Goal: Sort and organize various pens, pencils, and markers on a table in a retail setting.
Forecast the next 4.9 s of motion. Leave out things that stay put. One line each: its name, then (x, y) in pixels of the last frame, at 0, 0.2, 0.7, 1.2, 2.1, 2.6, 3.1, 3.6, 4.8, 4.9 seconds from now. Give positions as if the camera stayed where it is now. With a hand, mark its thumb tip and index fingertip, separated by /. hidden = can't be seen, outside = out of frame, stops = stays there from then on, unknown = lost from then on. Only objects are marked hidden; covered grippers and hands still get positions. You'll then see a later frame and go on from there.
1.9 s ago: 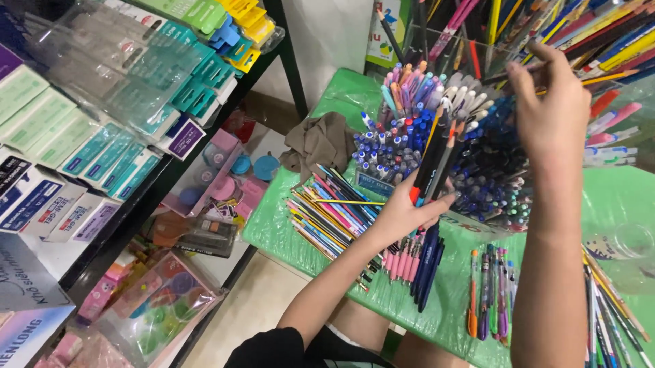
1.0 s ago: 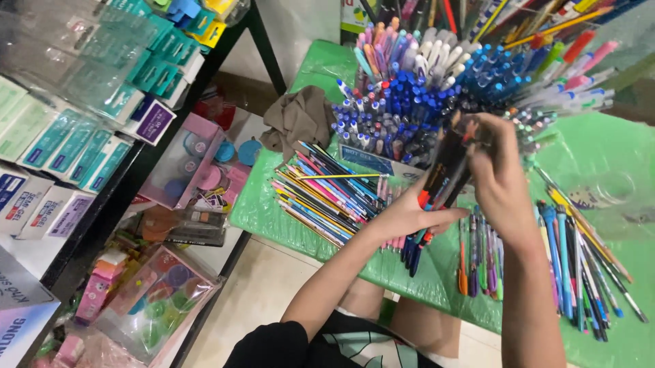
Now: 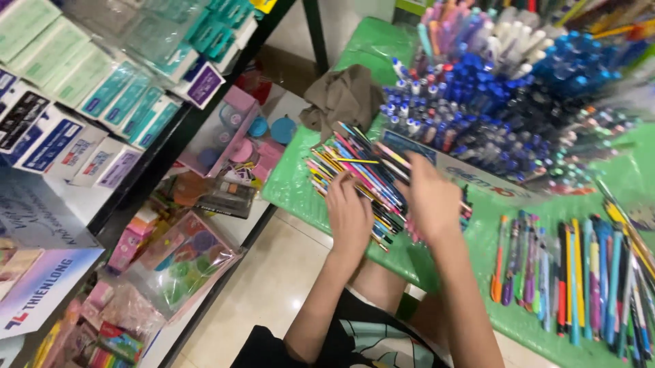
bunch of mostly black pencils: (401, 170) (370, 153) (366, 145) hidden hidden hidden hidden hidden hidden hidden
pile of assorted pencils: (358, 186) (363, 186) (364, 175) (365, 183) (374, 181) stops
yellow pencil: (654, 30) (654, 30) (654, 30) (654, 30) (654, 30) (624, 10) (607, 13) (403, 138) hidden hidden
left hand: (365, 197)/(358, 176) (351, 174)/(341, 149) (363, 158)/(347, 138) (382, 170)/(374, 146) (472, 100)/(483, 85) (564, 20)/(572, 2) (576, 36)/outside (422, 157)/(428, 145) (400, 112)/(390, 111) (405, 97)/(395, 97)
right hand: (398, 181)/(413, 155) (362, 167)/(379, 137) (361, 156)/(381, 133) (398, 171)/(397, 152) outside outside outside (418, 169)/(432, 129) (464, 42)/(468, 18) (476, 6)/outside

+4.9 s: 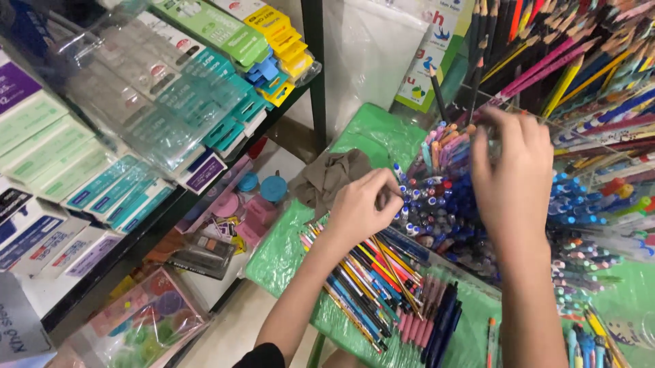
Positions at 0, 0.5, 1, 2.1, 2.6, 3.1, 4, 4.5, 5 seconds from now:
pile of assorted pencils: (368, 281) (368, 281) (368, 281) (368, 281) (368, 281) (368, 281) (341, 254) (340, 275) (375, 306)
few black pencils: hidden (470, 88) (470, 88) (409, 250) (387, 266) (379, 259) (352, 236) hidden hidden
left hand: (399, 197)/(389, 194) (439, 101)/(449, 74) (450, 107)/(449, 79) (410, 273)/(420, 259) (395, 293)/(405, 284) (399, 299)/(404, 295) (344, 264)/(338, 238) (390, 265)/(392, 237) (511, 208)/(530, 185)
right hand: (480, 135)/(488, 119) (453, 112)/(482, 93) (457, 101)/(476, 93) (431, 260)/(429, 236) (441, 314)/(434, 296) (375, 285)/(386, 266) (355, 261)/(366, 240) (419, 280)/(423, 263) outside

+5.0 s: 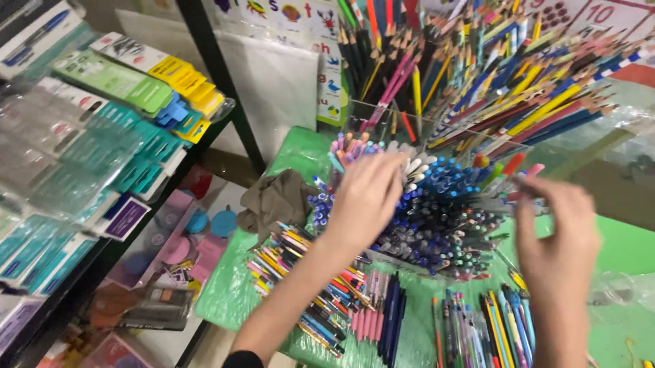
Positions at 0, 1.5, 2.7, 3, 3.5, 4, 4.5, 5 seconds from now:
pile of assorted pencils: (307, 286) (297, 265) (316, 257) stops
bunch of pink pens: (368, 309) (368, 309) (374, 283) (373, 280) (385, 276) (398, 280) (412, 295) (403, 285)
bunch of navy blue pens: (392, 319) (392, 319) (400, 279) (399, 272) (404, 271) (418, 283) (432, 301) (427, 310)
bunch of multicolored gel pens: (455, 332) (455, 332) (455, 332) (455, 332) (455, 332) (455, 332) (455, 332) (461, 316)
left hand: (400, 178)/(406, 156) (280, 283)/(270, 279) (308, 290)/(299, 285) (313, 290)/(304, 284) (315, 287)/(309, 281) (351, 284)/(353, 275) (395, 324)/(403, 313) (422, 332)/(436, 319)
right hand: (515, 197)/(515, 183) (311, 279)/(316, 235) (362, 307)/(416, 269) (356, 302)/(411, 263) (372, 303)/(415, 274) (394, 304)/(429, 296) (406, 325)/(448, 304) (438, 332)/(481, 332)

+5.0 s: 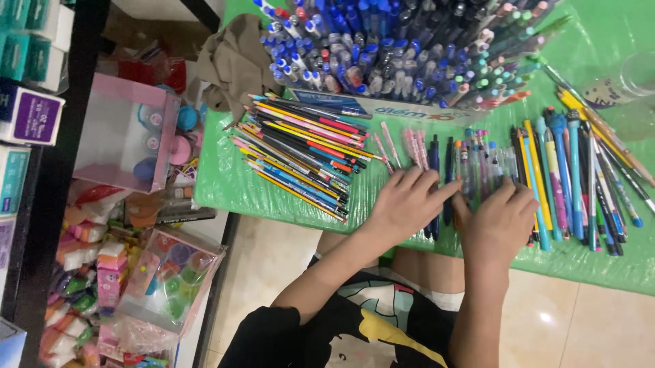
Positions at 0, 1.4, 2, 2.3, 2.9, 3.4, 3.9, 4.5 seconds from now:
bunch of multicolored gel pens: (483, 172) (502, 180) (474, 185) (502, 210) (612, 218) outside outside (558, 77)
clear plastic cup: (614, 87) (614, 87) (614, 87) (614, 87) (614, 87) (626, 91) (568, 123) (517, 109)
left hand: (437, 198)/(451, 181) (521, 206)/(514, 176) (464, 158)/(463, 159) (486, 180)/(502, 179) (549, 178)/(557, 151) (613, 112)/(629, 88) (563, 151)/(579, 84) (513, 135)/(514, 106)
right hand: (458, 195)/(507, 183) (464, 192)/(477, 175) (557, 234)/(548, 177) (479, 210)/(519, 188) (595, 186)/(615, 197) outside (643, 90)/outside (525, 88)/(556, 66)

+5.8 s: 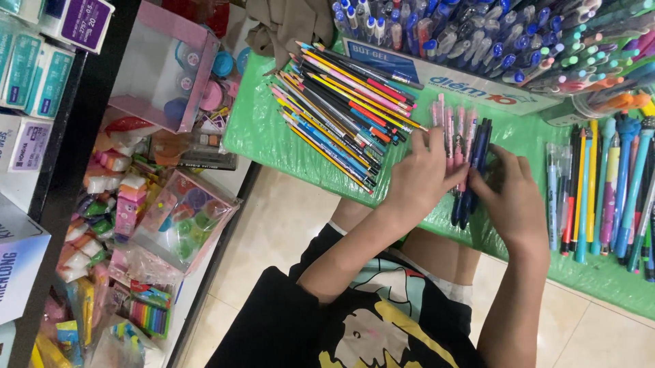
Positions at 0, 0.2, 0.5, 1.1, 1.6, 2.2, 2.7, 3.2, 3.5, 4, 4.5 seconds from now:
bunch of pink pens: (452, 138) (455, 136) (452, 129) (464, 139) (477, 140) (478, 145) (481, 147) (483, 145) (484, 149) (490, 149) (489, 168)
bunch of navy blue pens: (473, 171) (471, 172) (500, 154) (560, 189) (565, 179) (535, 155) (532, 152) (519, 157) (523, 157) (547, 156) (553, 175)
left hand: (469, 166)/(438, 134) (471, 168)/(442, 132) (465, 170)/(445, 129) (469, 186)/(457, 129) (477, 191)/(472, 136) (477, 185)/(461, 134) (484, 190)/(457, 133) (487, 183)/(463, 148) (486, 183)/(462, 162) (496, 187)/(488, 157) (485, 184)/(490, 147)
right hand: (470, 174)/(496, 146) (463, 184)/(498, 145) (476, 176)/(515, 156) (541, 172)/(552, 178) (539, 163)/(532, 167) (510, 164)/(555, 142) (509, 165)/(550, 146) (495, 171)/(533, 160) (499, 168)/(526, 164) (522, 162)/(558, 150) (474, 196)/(516, 135)

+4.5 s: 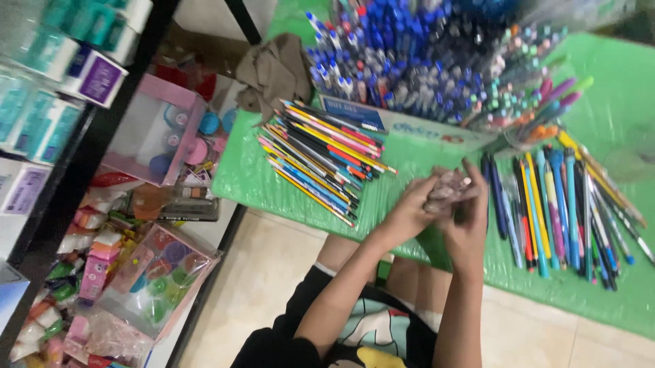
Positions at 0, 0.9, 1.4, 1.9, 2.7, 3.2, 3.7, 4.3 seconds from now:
bunch of pink pens: (448, 192) (456, 193) (451, 192) (431, 170) (435, 179) (427, 170) (417, 167) (401, 173)
bunch of navy blue pens: (495, 196) (495, 196) (495, 196) (495, 196) (477, 179) (492, 191) (450, 158) (420, 157)
left hand: (449, 207)/(448, 175) (449, 199)/(461, 180) (451, 201)/(458, 195) (445, 189)/(443, 170) (444, 187)/(447, 180) (443, 185)/(442, 174) (432, 179)/(435, 172) (434, 183)/(439, 174)
right hand: (439, 216)/(464, 163) (431, 193)/(463, 167) (429, 188)/(449, 171) (457, 181)/(472, 160) (466, 199)/(490, 198) (467, 180)/(471, 179) (443, 176)/(441, 173) (439, 182)/(439, 156)

